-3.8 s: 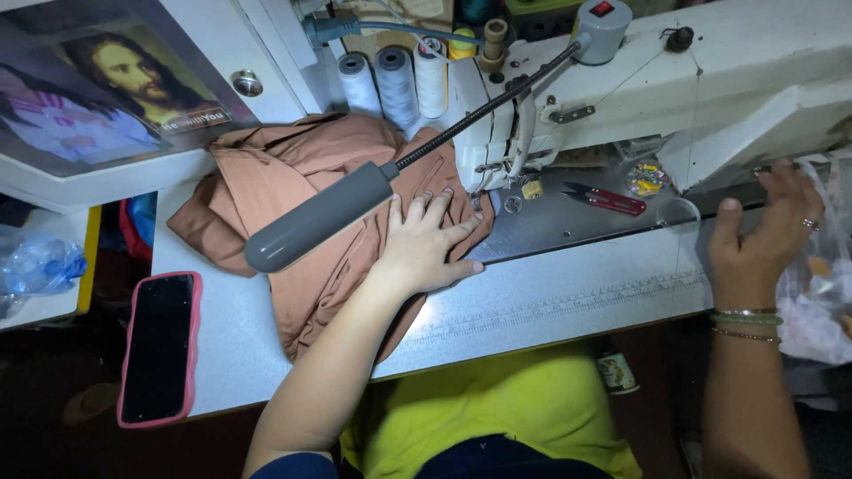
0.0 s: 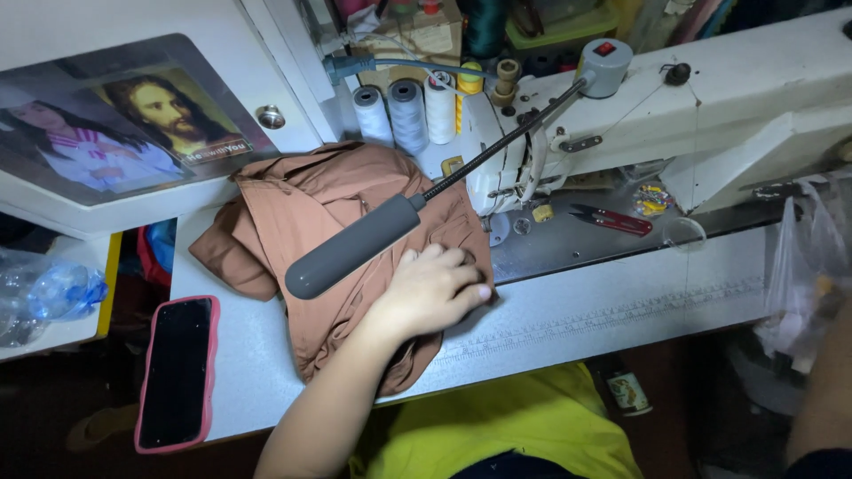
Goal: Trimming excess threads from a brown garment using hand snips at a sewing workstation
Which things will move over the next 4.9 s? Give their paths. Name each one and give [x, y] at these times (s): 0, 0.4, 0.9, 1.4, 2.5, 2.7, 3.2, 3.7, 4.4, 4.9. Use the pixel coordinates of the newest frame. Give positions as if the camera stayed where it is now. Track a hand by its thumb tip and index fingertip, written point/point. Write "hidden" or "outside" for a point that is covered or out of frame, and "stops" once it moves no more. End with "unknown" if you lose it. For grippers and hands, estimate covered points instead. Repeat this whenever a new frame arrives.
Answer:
red thread snips: [612, 220] [612, 220] [603, 226] [509, 279] [498, 288] [513, 284] [507, 288] [480, 294] [484, 267] [479, 261]
left hand: [487, 289]/[476, 286] [484, 279]/[466, 235] [482, 295]/[479, 253] [479, 299]/[488, 233] [476, 303]/[487, 228] [475, 296]/[470, 257] [463, 273]/[459, 269] [467, 282]/[464, 262] [449, 273]/[456, 249] [451, 268]/[452, 240]
right hand: [838, 169]/[831, 175] [598, 263]/[598, 242] [619, 232]/[612, 223] [511, 285]/[517, 280] [496, 289]/[506, 290] [515, 293]/[525, 286] [508, 297]/[517, 292] [473, 304]/[491, 296] [492, 254]/[499, 280] [476, 262]/[481, 259]

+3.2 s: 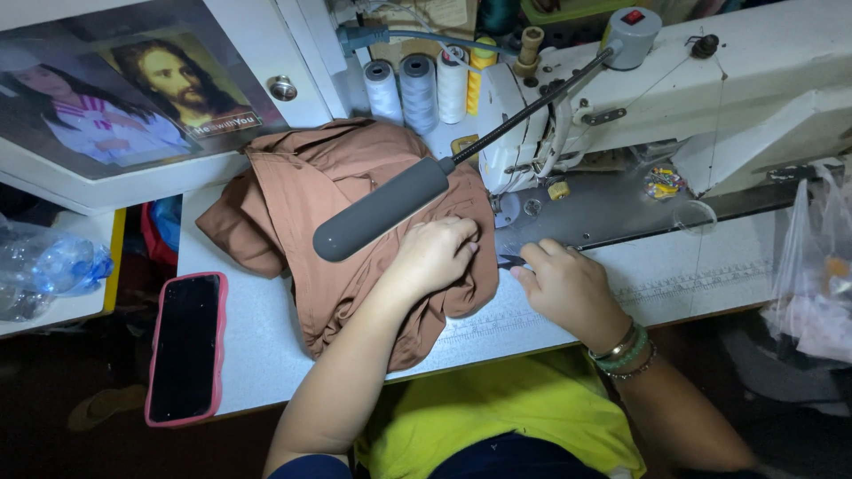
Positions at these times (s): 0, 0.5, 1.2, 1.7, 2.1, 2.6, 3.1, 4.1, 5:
brown garment: [353, 233] [354, 233] [351, 232] [350, 230] [350, 231] [350, 231] [352, 246] [340, 266] [346, 274]
red thread snips: [519, 262] [492, 267] [496, 241] [491, 235] [494, 237] [492, 237] [518, 244] [444, 255] [477, 332]
left hand: [475, 246]/[470, 243] [480, 255]/[477, 235] [460, 247]/[467, 223] [462, 242]/[463, 214] [462, 243]/[464, 213] [462, 244]/[464, 214] [409, 313]/[426, 257] [447, 386]/[423, 313] [437, 336]/[441, 330]
right hand: [520, 271]/[529, 266] [485, 277]/[503, 270] [505, 227]/[511, 254] [488, 236]/[492, 233] [486, 240]/[491, 234] [490, 236]/[490, 242] [508, 243]/[501, 242] [451, 257]/[457, 252] [466, 340]/[465, 317]

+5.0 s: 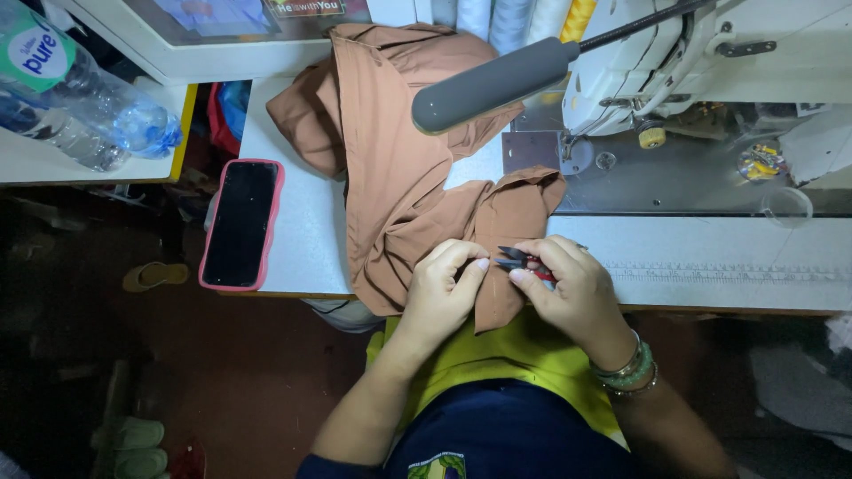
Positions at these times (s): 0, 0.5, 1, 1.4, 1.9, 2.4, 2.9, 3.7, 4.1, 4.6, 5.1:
red thread snips: [526, 263] [514, 266] [516, 268] [516, 269] [534, 273] [534, 276] [552, 304] [557, 291] [532, 316] [556, 297] [530, 318]
left hand: [484, 258]/[489, 254] [475, 256]/[479, 261] [487, 263]/[484, 267] [480, 263]/[482, 264] [499, 274]/[485, 256] [499, 278]/[488, 258] [485, 277]/[487, 246] [450, 238]/[431, 206] [501, 286]/[494, 235] [486, 256]/[479, 208] [487, 254]/[471, 207]
right hand: [511, 271]/[515, 248] [514, 274]/[518, 260] [518, 276]/[525, 261] [517, 278]/[522, 261] [516, 277]/[513, 275] [518, 270]/[516, 274] [534, 303]/[528, 310] [540, 268]/[535, 249] [526, 291]/[521, 267] [538, 270]/[534, 246] [509, 294]/[510, 294]

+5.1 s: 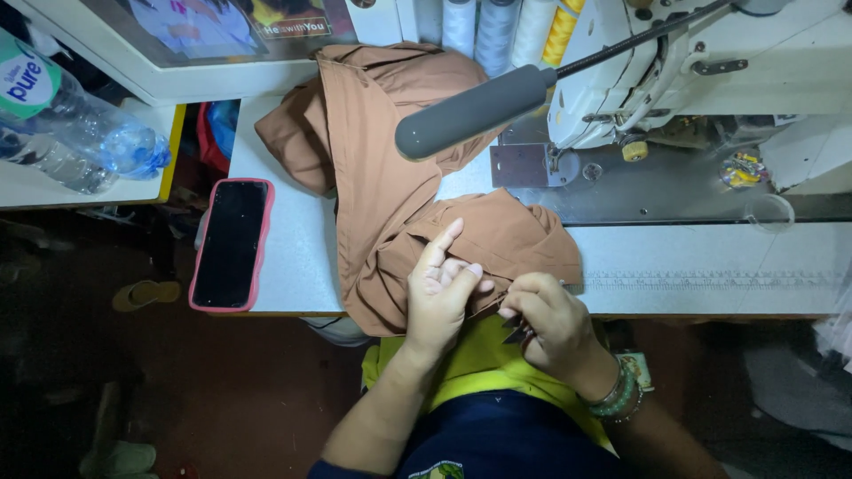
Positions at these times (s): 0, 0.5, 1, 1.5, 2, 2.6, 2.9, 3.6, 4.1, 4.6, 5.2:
red thread snips: [520, 330] [537, 283] [509, 266] [524, 279] [540, 237] [544, 197] [551, 191] [551, 237] [502, 249] stops
left hand: [476, 268]/[459, 221] [499, 293]/[464, 220] [502, 303]/[469, 228] [498, 306]/[464, 229] [476, 313]/[449, 231] [469, 308]/[472, 234] [443, 261]/[484, 229] [476, 250]/[477, 240] [471, 246]/[473, 251] [473, 251]/[473, 256] [478, 256]/[477, 262]
right hand: [499, 306]/[500, 307] [524, 290]/[530, 264] [505, 271]/[509, 252] [501, 289]/[512, 252] [514, 228]/[504, 224] [522, 207]/[516, 196] [528, 212]/[522, 206] [519, 250]/[533, 212] [505, 257]/[511, 240] stops

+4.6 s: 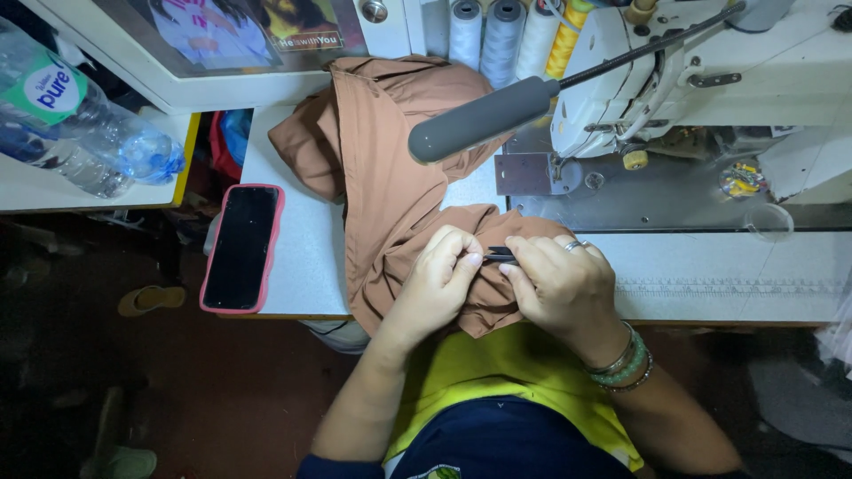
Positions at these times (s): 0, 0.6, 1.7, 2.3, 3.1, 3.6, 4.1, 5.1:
brown garment: [406, 197] [405, 196] [403, 199] [406, 208] [442, 222] [450, 191] [439, 204] [412, 197]
red thread snips: [503, 255] [502, 256] [541, 259] [591, 222] [632, 237] stops
left hand: [478, 254]/[478, 259] [483, 258]/[481, 265] [465, 291]/[461, 290] [435, 280]/[434, 284] [587, 312]/[594, 304] [502, 268]/[498, 253] [471, 254]/[456, 218] [465, 270]/[467, 229]
right hand: [507, 263]/[511, 243] [507, 261]/[509, 245] [520, 261]/[522, 237] [583, 232]/[598, 213] [672, 314]/[650, 320] outside outside [527, 228]/[532, 232]

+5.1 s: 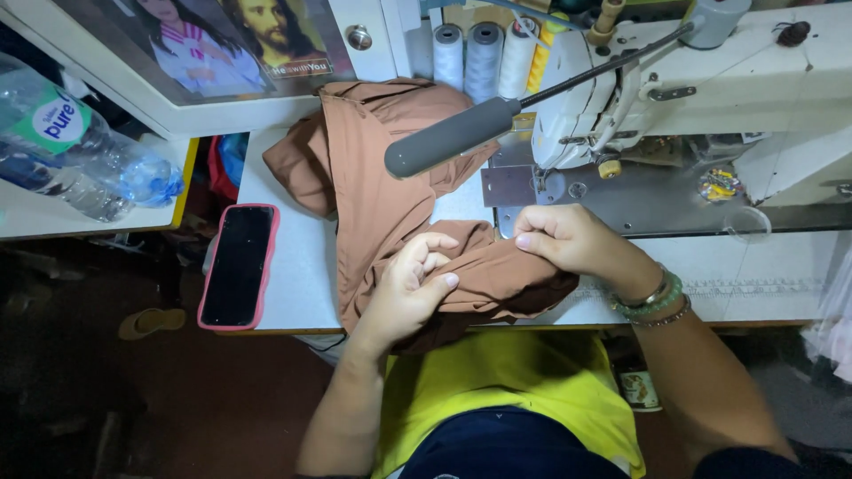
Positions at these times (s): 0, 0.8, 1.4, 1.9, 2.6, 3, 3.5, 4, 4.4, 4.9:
brown garment: [399, 213] [396, 231] [386, 260] [373, 226] [369, 202] [437, 208] [427, 157] [433, 207] [434, 228] [418, 190]
left hand: [455, 282]/[455, 243] [498, 337]/[484, 340] [388, 278]/[341, 232] [246, 45]/[240, 25] [249, 119]/[256, 117] [416, 195]/[421, 144] [305, 76]/[307, 52] [450, 188]/[463, 184] [484, 168]/[499, 161] [234, 69]/[239, 53]
right hand: [514, 240]/[519, 244] [524, 325]/[525, 326] [571, 470]/[569, 463] [524, 415]/[474, 399] [492, 213]/[479, 211] [557, 218]/[552, 216] [640, 212]/[642, 206] [549, 334]/[553, 282] [616, 397]/[580, 366] [725, 335]/[701, 323]

